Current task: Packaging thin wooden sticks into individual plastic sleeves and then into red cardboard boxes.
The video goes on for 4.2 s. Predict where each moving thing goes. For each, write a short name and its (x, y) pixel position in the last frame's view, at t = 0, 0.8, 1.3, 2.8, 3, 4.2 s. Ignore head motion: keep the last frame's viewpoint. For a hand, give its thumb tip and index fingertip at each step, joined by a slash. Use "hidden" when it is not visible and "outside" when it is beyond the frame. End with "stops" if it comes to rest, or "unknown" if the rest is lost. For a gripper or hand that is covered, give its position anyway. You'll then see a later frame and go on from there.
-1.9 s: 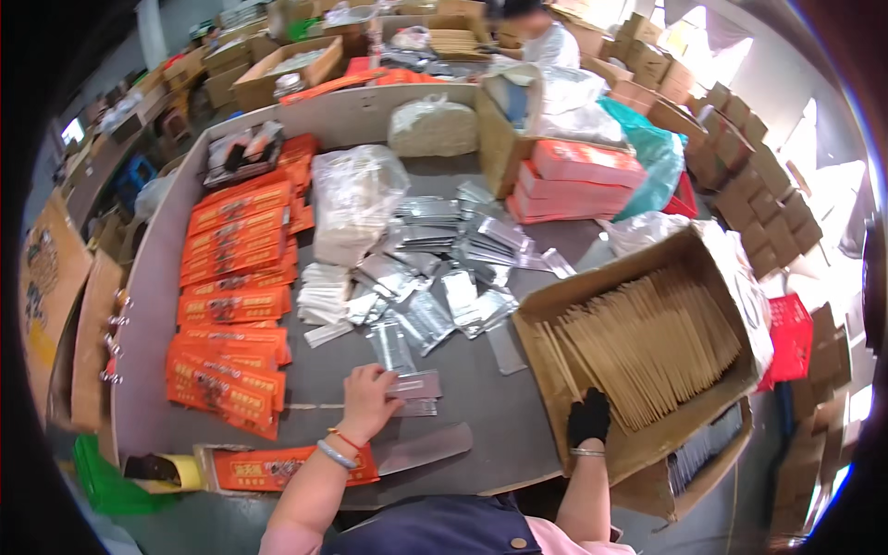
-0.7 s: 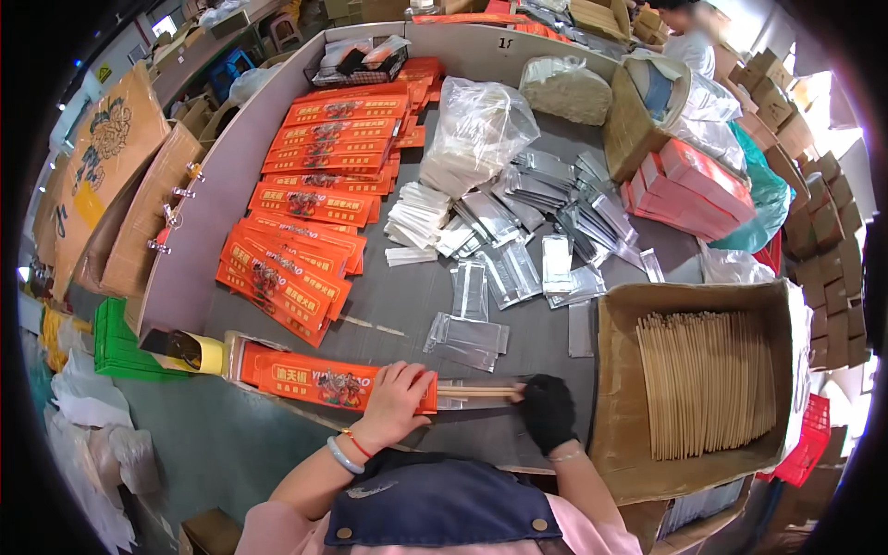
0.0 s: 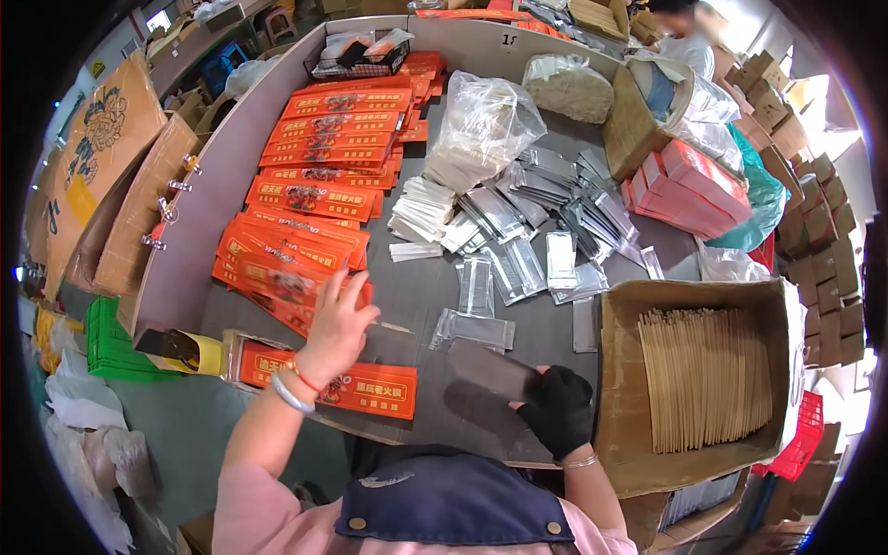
flat metal guide blade: (499, 373) (457, 401) (463, 399) (463, 399) (476, 386) (473, 399)
red printed sleeve: (289, 283) (269, 270) stops
red printed sleeve: (330, 382) (330, 382) (330, 382) (351, 381) (350, 382) (286, 220)
left hand: (381, 343)/(382, 325) (426, 332)/(415, 293) (406, 301)/(403, 298) (435, 405)/(447, 371) (438, 401)/(456, 384) (416, 350)/(403, 324)
right hand: (511, 410)/(534, 375) (496, 392)/(517, 360) (640, 398)/(650, 393) (448, 409)/(455, 381) (479, 408)/(495, 373) (576, 366)/(608, 350)

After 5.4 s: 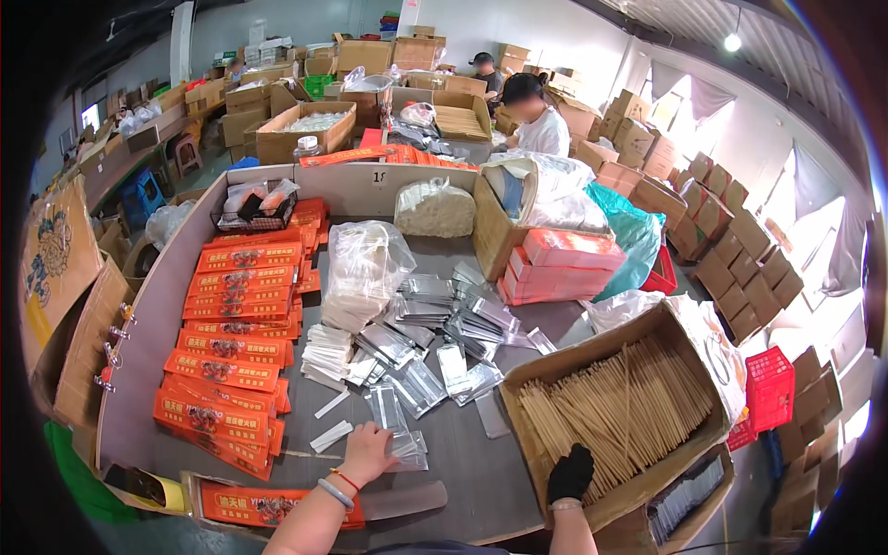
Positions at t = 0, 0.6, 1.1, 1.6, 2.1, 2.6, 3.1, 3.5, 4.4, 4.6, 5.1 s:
flat metal guide blade: (404, 499) (404, 499) (404, 499) (404, 499) (411, 471) (371, 500) (411, 481) stops
red printed sleeve: (280, 508) (280, 508) (302, 514) (306, 504) (220, 404) (214, 421) stops
red printed sleeve: hidden hidden hidden hidden (283, 507) (283, 507) (283, 507) (283, 507) (283, 507) (286, 507) (305, 502)
pair of wooden chopsticks: hidden (437, 457) (415, 497) hidden hidden hidden hidden hidden hidden hidden hidden
pair of wooden chopsticks: hidden hidden hidden hidden hidden hidden hidden hidden (427, 477) (422, 505) hidden
clear plastic packet: (405, 447) (407, 499) (399, 501) hidden hidden hidden hidden hidden hidden hidden hidden
clear plastic packet: hidden hidden hidden hidden hidden hidden (392, 458) (392, 458) (403, 503) (390, 508) hidden
white wrapped toothpick: hidden hidden hidden hidden hidden hidden (337, 436) (348, 432) (394, 504) hidden hidden
left hand: (397, 458)/(390, 441) (388, 515)/(385, 484) (384, 523)/(375, 488) (391, 507)/(403, 490) (319, 466)/(305, 443) (368, 510)/(326, 474) (328, 444)/(321, 441) (355, 451)/(351, 450) (387, 522)/(382, 494) (371, 531)/(361, 495) (387, 511)/(384, 482)
right hand: (567, 453)/(572, 452) (496, 467)/(489, 453) (442, 497)/(440, 485) (398, 510)/(410, 486) (446, 503)/(451, 470) (397, 529)/(396, 495) (576, 455)/(600, 444) (594, 444)/(611, 435) (499, 479)/(492, 468) (460, 506)/(445, 497) (393, 518)/(390, 486)

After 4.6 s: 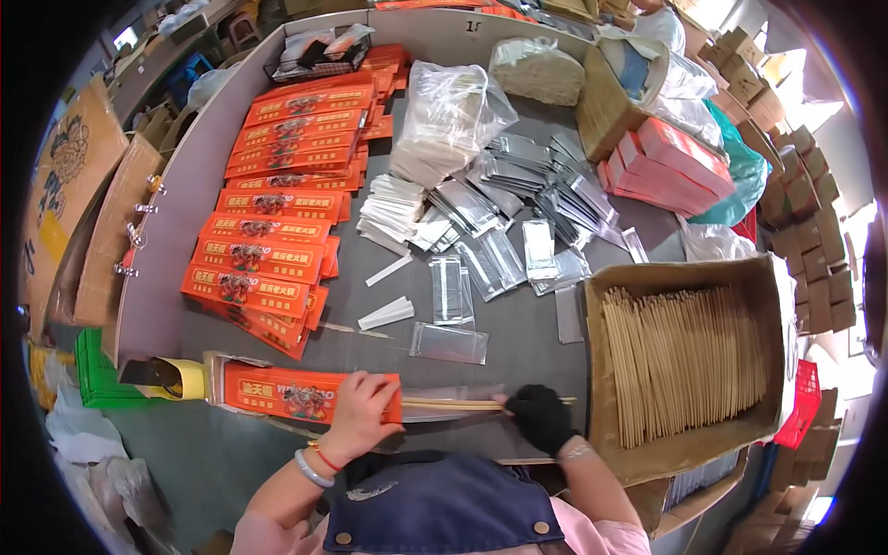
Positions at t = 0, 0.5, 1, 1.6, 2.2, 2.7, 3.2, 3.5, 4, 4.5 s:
flat metal guide blade: (455, 402) (455, 402) (454, 387) (411, 402) (455, 396) (455, 396) (455, 396) (455, 396) (455, 396) (469, 371)
red printed sleeve: (312, 395) (335, 393) (270, 230) stops
red printed sleeve: hidden hidden (307, 394) (307, 394) (307, 394) (307, 394) (307, 394) (307, 394) (330, 397) (263, 288)
pair of wooden chopsticks: hidden hidden hidden hidden hidden (694, 374) (563, 328) (464, 381) (455, 391) hidden
clear plastic packet: hidden hidden hidden hidden (451, 344) (451, 344) (450, 344) (441, 400) (443, 395) hidden
white wrapped toothpick: hidden hidden hidden hidden (395, 306) (410, 340) (426, 374) (436, 394) hidden hidden
left hand: (403, 427)/(401, 385) (426, 407)/(431, 373) (383, 385)/(359, 342) (401, 376)/(378, 336) (394, 325)/(389, 323) (431, 344)/(428, 336) (433, 352)/(434, 336) (421, 412)/(421, 384) (423, 415)/(426, 374) (362, 352)/(359, 328)
right hand: (505, 413)/(492, 399) (431, 418)/(437, 380) (488, 413)/(500, 374) (439, 413)/(446, 374) (617, 399)/(623, 397) (642, 386)/(641, 383) (560, 381)/(557, 371) (515, 404)/(510, 386) (472, 396)/(477, 383) (494, 403)/(514, 367)

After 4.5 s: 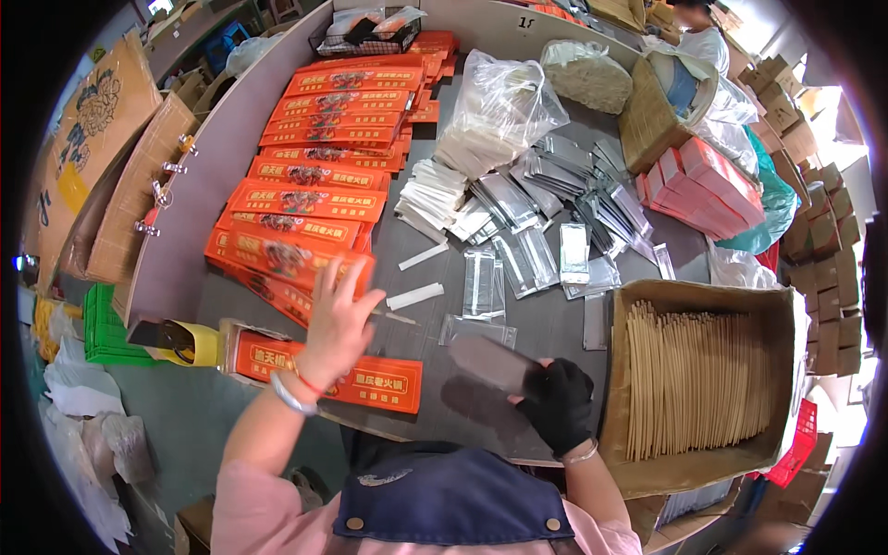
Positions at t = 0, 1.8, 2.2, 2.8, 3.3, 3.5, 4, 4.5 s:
flat metal guide blade: (499, 366) (471, 396) (471, 396) (468, 388) (483, 385) (471, 397) stops
red printed sleeve: (290, 258) (275, 233) stops
red printed sleeve: (329, 372) (329, 372) (331, 373) (345, 377) (265, 266) stops
clear plastic packet: (479, 332) (483, 335) (459, 393) hidden hidden hidden hidden hidden
white wrapped toothpick: hidden hidden (415, 302) (415, 302) (415, 302) (415, 302) (425, 299) (465, 337)
left hand: (388, 334)/(388, 310) (456, 353)/(451, 339) (423, 415)/(425, 374) (440, 398)/(452, 380) (420, 393)/(384, 340) (423, 392)/(387, 338) (412, 312)/(408, 301) (451, 340)/(455, 322)
right hand: (513, 401)/(538, 367) (633, 408)/(642, 402) (511, 408)/(505, 393) (464, 409)/(484, 367) (502, 413)/(522, 375) (488, 420)/(503, 381) (607, 389)/(624, 383) (625, 411)/(632, 407)

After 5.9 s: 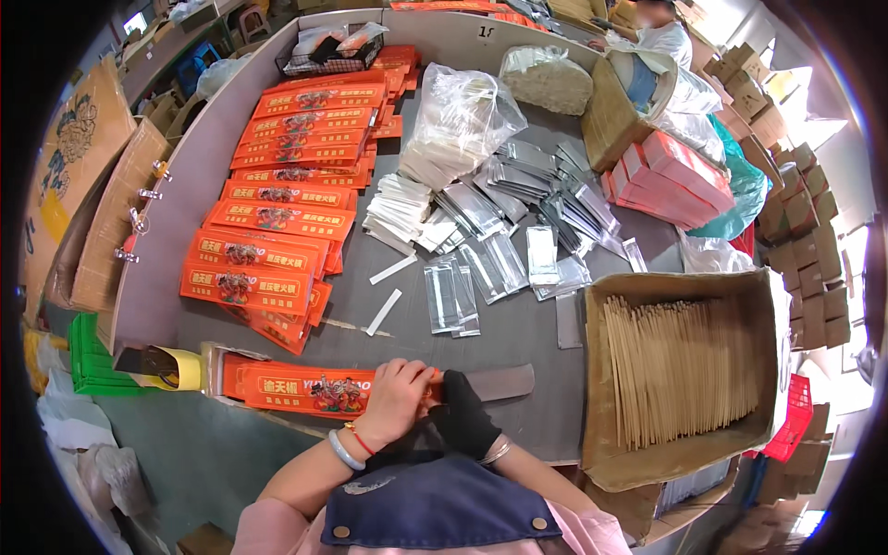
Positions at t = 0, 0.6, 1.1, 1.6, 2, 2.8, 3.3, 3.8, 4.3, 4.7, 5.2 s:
flat metal guide blade: (495, 383) (471, 381) (420, 402) (459, 396) stops
red printed sleeve: (340, 391) (270, 221) stops
pair of wooden chopsticks: hidden hidden hidden hidden hidden (481, 388) (453, 393) (456, 378) (447, 397) (461, 374) (462, 391)
clear plastic packet: hidden hidden hidden (456, 330) (479, 350) (433, 397) (433, 397) (433, 397) (433, 397) (433, 397) (426, 396)
white wrapped toothpick: (383, 312) (383, 312) (383, 312) (386, 310) (468, 351) (434, 393) stops
left hand: (430, 405)/(434, 371) (391, 391)/(363, 345) (404, 401)/(370, 352) (378, 324)/(371, 318) (444, 352)/(443, 347) (414, 417)/(414, 379) (390, 420)/(386, 369) (403, 421)/(399, 372) (415, 417)/(410, 367) (392, 419)/(384, 372) (403, 419)/(395, 373)
right hand: (437, 406)/(448, 381) (487, 411)/(510, 375) (424, 425)/(435, 382) (450, 317)/(474, 267) (582, 376)/(600, 363) (540, 407)/(537, 389) (518, 401)/(500, 390) (511, 402)/(504, 380) (492, 400)/(480, 385) (498, 405)/(503, 366) (513, 395)/(505, 382)

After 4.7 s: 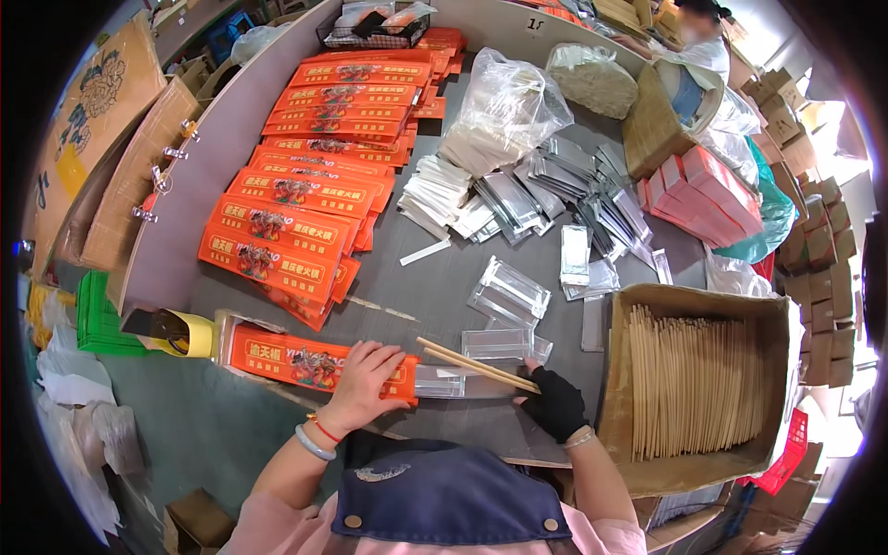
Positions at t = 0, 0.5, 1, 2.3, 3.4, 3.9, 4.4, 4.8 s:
flat metal guide blade: (483, 384) (483, 384) (483, 384) (442, 390) (482, 388) (482, 388) (472, 386) (481, 388)
red printed sleeve: (323, 366) (331, 366) (351, 370) (279, 226) (279, 226) (279, 226) (279, 226) hidden
red printed sleeve: hidden hidden hidden (330, 366) (330, 366) (339, 372) (318, 342) (268, 235)
pair of wooden chopsticks: hidden hidden hidden hidden (610, 351) (473, 379) hidden hidden
clear plastic packet: (497, 343) (497, 343) (497, 343) (497, 343) (487, 395) (463, 382) hidden hidden
white wrapped toothpick: (425, 253) (425, 253) (425, 253) (425, 253) (475, 386) hidden hidden hidden
left hand: (406, 405)/(404, 357) (417, 407)/(415, 358) (445, 392)/(456, 355) (422, 378)/(400, 323) (450, 393)/(457, 367) (432, 406)/(441, 362) (423, 387)/(434, 372) (417, 388)/(389, 341)
right hand: (513, 401)/(523, 363) (529, 393)/(523, 379) (454, 398)/(467, 370) (434, 412)/(448, 366) (611, 394)/(616, 381) (510, 392)/(514, 381) (479, 410)/(499, 369) (501, 418)/(523, 380)

